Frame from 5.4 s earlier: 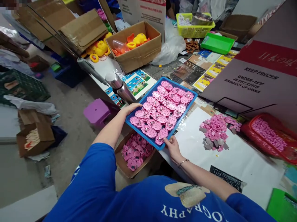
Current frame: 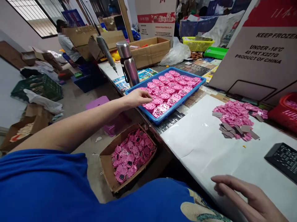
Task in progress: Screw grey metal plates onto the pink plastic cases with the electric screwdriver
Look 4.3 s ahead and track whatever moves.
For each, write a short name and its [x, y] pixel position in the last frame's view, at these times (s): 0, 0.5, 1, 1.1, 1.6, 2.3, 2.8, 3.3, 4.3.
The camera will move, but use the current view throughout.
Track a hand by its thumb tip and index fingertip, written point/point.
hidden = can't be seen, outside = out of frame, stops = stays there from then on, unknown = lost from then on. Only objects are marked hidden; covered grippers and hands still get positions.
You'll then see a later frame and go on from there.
stack of pink plastic cases: [161, 111] [161, 111] [161, 111] [161, 111] [161, 111] [161, 110] [160, 111] [161, 110] [177, 101]
left hand: [155, 101]/[152, 102] [142, 104]/[142, 105] [151, 107]/[150, 108] [152, 107]/[151, 109] [154, 110]/[151, 114] [153, 111]/[151, 114] [153, 112]/[152, 114] [153, 112]/[152, 114] [153, 101]/[149, 106]
right hand: [215, 179]/[208, 176] [168, 101]/[165, 102] [164, 101]/[161, 98] [164, 101]/[161, 99] [162, 104]/[161, 102] [162, 103]/[161, 102] [161, 106]/[162, 105] [162, 107]/[164, 106] [179, 101]/[188, 99]

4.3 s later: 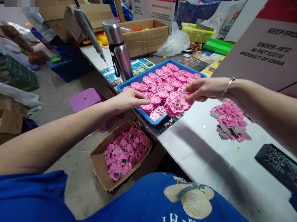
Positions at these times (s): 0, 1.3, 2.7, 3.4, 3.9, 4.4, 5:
stack of pink plastic cases: [179, 102] [242, 186] [239, 185] [254, 200] stops
left hand: [152, 103]/[147, 108] [244, 212]/[242, 176] [232, 193]/[243, 168] [165, 126]/[164, 114] [144, 112]/[144, 104] [144, 111]/[145, 104] [142, 107]/[143, 101]
right hand: [182, 104]/[192, 102] [258, 186]/[254, 181] [249, 215]/[254, 181] [183, 113]/[179, 113] [163, 108]/[162, 109] unknown

